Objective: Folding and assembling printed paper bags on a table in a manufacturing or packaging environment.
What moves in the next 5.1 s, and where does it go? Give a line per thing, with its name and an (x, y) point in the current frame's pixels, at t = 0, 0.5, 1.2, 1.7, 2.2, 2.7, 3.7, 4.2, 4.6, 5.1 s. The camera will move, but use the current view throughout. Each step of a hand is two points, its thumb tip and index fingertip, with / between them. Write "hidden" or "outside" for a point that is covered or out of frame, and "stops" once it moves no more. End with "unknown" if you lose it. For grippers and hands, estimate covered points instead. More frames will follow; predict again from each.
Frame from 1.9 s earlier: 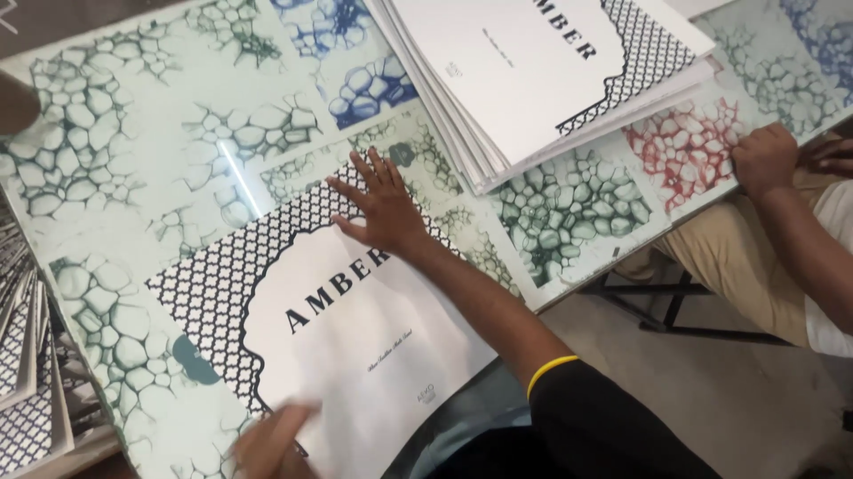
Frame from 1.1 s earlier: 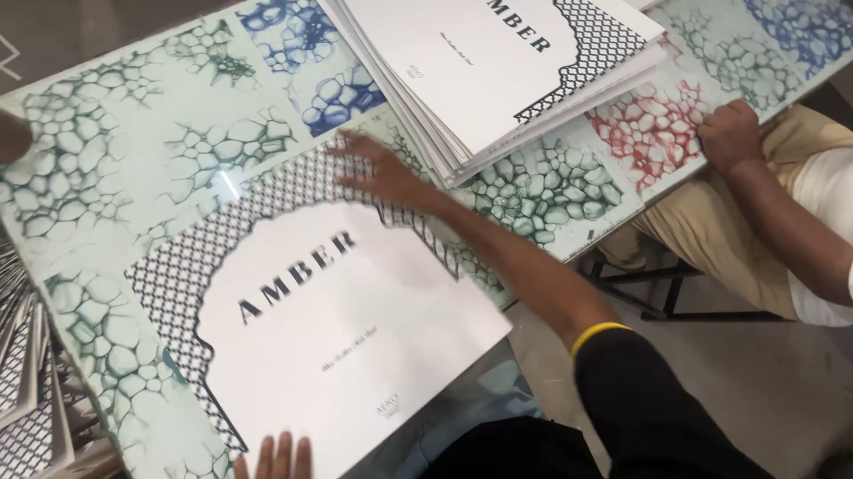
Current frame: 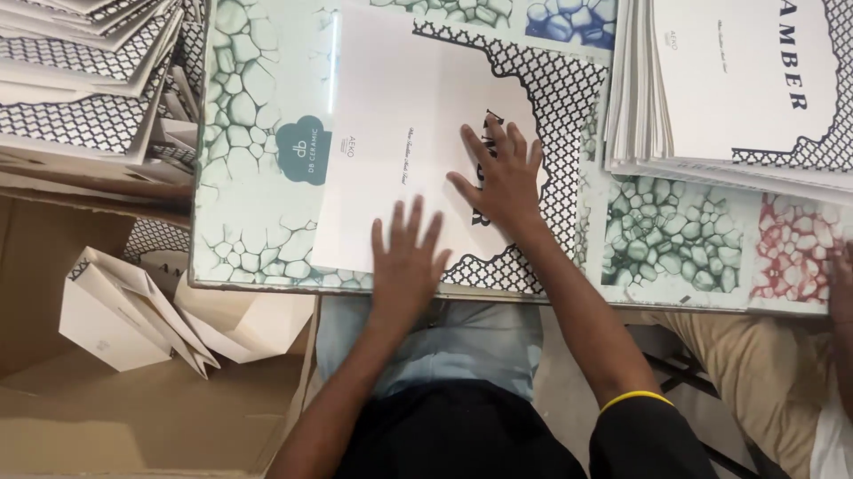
white AMBER paper bag with black lattice print: (456, 157) (449, 162) (455, 162) (457, 171) (457, 172) (454, 175) (449, 185) (454, 206) (461, 229) (461, 249)
left hand: (443, 249)/(433, 209) (452, 257)/(436, 215) (376, 204)/(332, 162) (357, 120)/(385, 126) (418, 112)/(435, 104) (431, 117)/(442, 122) (482, 218)/(425, 205) (446, 321)/(436, 323) (418, 82)/(407, 74) (436, 142)/(476, 95)
right hand: (450, 179)/(466, 129) (435, 132)/(454, 65) (435, 205)/(449, 108) (441, 169)/(454, 74) (442, 172)/(453, 81) (429, 244)/(446, 148) (460, 96)/(479, 86) (463, 102)/(462, 84) (467, 124)/(461, 111) (475, 136)/(467, 123)

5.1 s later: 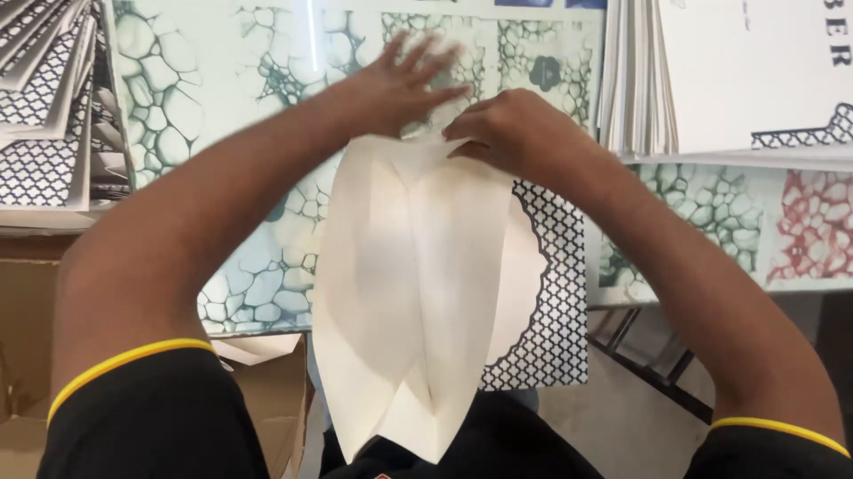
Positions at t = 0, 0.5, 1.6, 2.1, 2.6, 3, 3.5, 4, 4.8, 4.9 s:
white AMBER paper bag with black lattice print: (450, 273) (463, 271) (454, 291) (432, 293) (441, 293) (438, 288) (433, 284) (440, 289) (439, 271) (437, 268)
left hand: (422, 134)/(469, 75) (386, 103)/(400, 140) (348, 113)/(385, 125) (354, 91)/(370, 106) (355, 106)/(363, 116) (341, 95)/(354, 109) outside (397, 262)/(407, 196) (398, 216)/(411, 157) (398, 211)/(415, 151)
right hand: (460, 150)/(450, 133) (461, 143)/(460, 131) (451, 145)/(467, 119) (428, 148)/(441, 127) (448, 156)/(454, 118) (443, 155)/(453, 118) (443, 149)/(460, 121) (432, 149)/(454, 122) (431, 134)/(451, 108) (428, 131)/(448, 105)

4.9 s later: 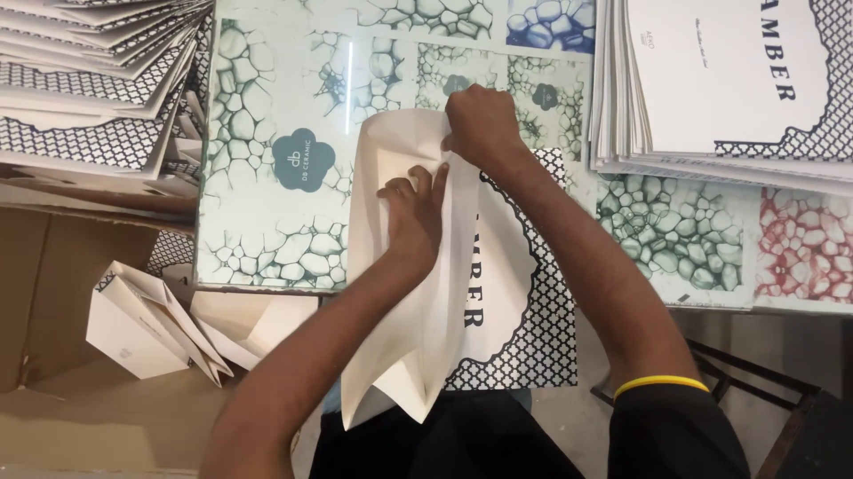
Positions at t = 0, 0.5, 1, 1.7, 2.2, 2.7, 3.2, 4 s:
white AMBER paper bag with black lattice print: (456, 266) (456, 265) (454, 260) (475, 256) (474, 262) (467, 262) (467, 265) (467, 178)
left hand: (422, 216)/(438, 165) (427, 209)/(442, 156) (421, 202)/(438, 147) (446, 180)/(447, 149) (468, 225)/(454, 170) (428, 215)/(434, 170) (426, 197)/(438, 151) (411, 280)/(422, 275)
right hand: (450, 148)/(466, 127) (448, 144)/(462, 128) (452, 145)/(455, 134) (460, 142)/(460, 135) (471, 145)/(472, 133) (466, 143)/(472, 138) (465, 141)/(465, 132) (508, 196)/(520, 161)

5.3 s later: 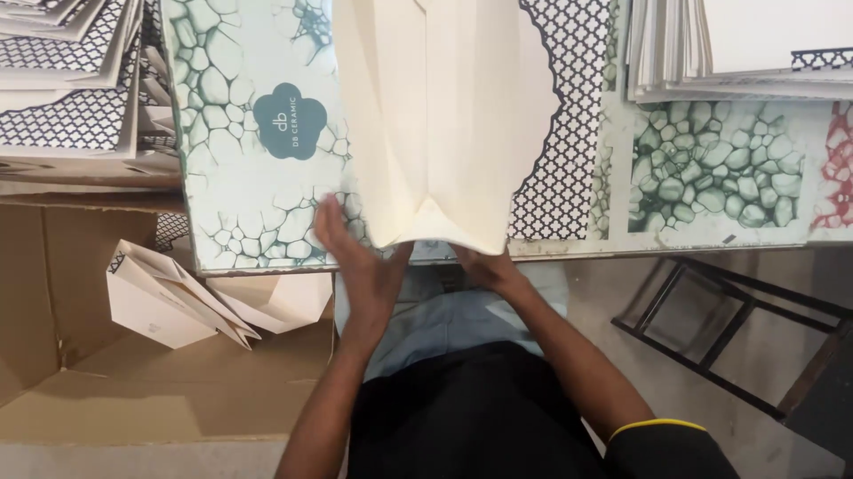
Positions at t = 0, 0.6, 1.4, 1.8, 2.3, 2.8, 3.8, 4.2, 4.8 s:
white AMBER paper bag with black lattice print: (469, 113) (462, 110) (463, 116) (454, 114) (460, 121) (466, 131) (479, 131) (482, 131) (472, 125)
left hand: (409, 241)/(368, 207) (418, 247)/(434, 211) (425, 276)/(428, 234) (413, 281)/(413, 268) (377, 230)/(403, 229) (461, 218)/(476, 180) (461, 192)/(465, 147) (458, 190)/(462, 146) (451, 228)/(459, 181)
right hand: (446, 232)/(441, 207) (445, 230)/(449, 198) (472, 257)/(473, 245) (466, 258)/(468, 256) (496, 243)/(477, 231) (479, 235)/(470, 204) (453, 222)/(474, 150) (451, 232)/(473, 153) outside

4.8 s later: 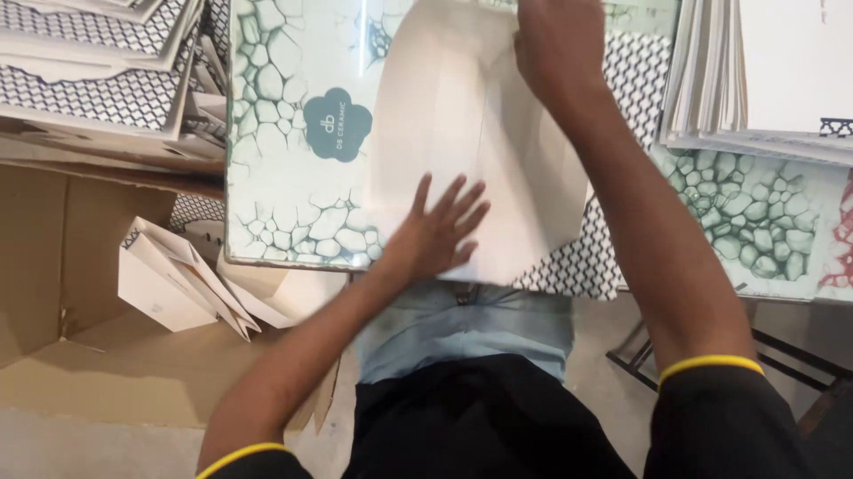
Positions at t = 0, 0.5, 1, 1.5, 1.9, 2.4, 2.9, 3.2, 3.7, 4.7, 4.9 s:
white AMBER paper bag with black lattice print: (507, 153) (513, 188) (505, 194) (500, 198) (502, 195) (502, 197) (495, 199) (495, 206) (488, 207) (489, 193) (487, 193)
left hand: (475, 247)/(487, 204) (495, 127)/(510, 92) (499, 109)/(506, 87) (443, 99)/(463, 60) (460, 134)/(466, 60) (466, 130)/(464, 59) (470, 129)/(459, 66) (474, 127)/(445, 58) (448, 143)/(428, 69) (403, 276)/(378, 255) (407, 272)/(371, 247)
right hand: (529, 37)/(527, 8) (536, 65)/(520, 57) (524, 76)/(504, 62) (507, 113)/(511, 63) (496, 128)/(514, 68) (492, 141)/(528, 70) (501, 145)/(546, 73) (500, 147)/(546, 76) (501, 147)/(547, 78) (502, 135)/(550, 68) (501, 135)/(548, 68)

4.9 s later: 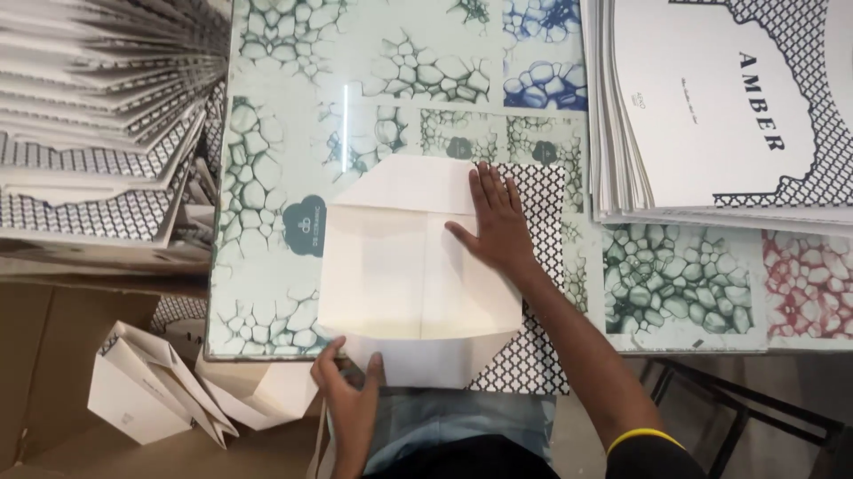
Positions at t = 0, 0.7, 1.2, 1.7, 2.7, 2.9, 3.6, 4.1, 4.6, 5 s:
white AMBER paper bag with black lattice print: (443, 273) (448, 267) (452, 258) (478, 259) (483, 259) (483, 252) (484, 263) (483, 270) (496, 275) (486, 270)
left hand: (378, 355)/(342, 334) (376, 333)/(318, 302) (391, 344)/(330, 303) (398, 336)/(383, 288) (460, 327)/(436, 281) (457, 319)/(434, 275) (328, 335)/(445, 324) (320, 164)/(389, 118) (422, 145)/(376, 80) (425, 335)/(380, 259)
right hand: (448, 223)/(476, 168) (405, 183)/(401, 157) (388, 172)/(400, 152) (391, 166)/(400, 156) (395, 185)/(390, 154) (400, 194)/(400, 156) (411, 222)/(421, 182) (416, 222)/(425, 182) (425, 218)/(428, 180) (421, 208)/(427, 173)

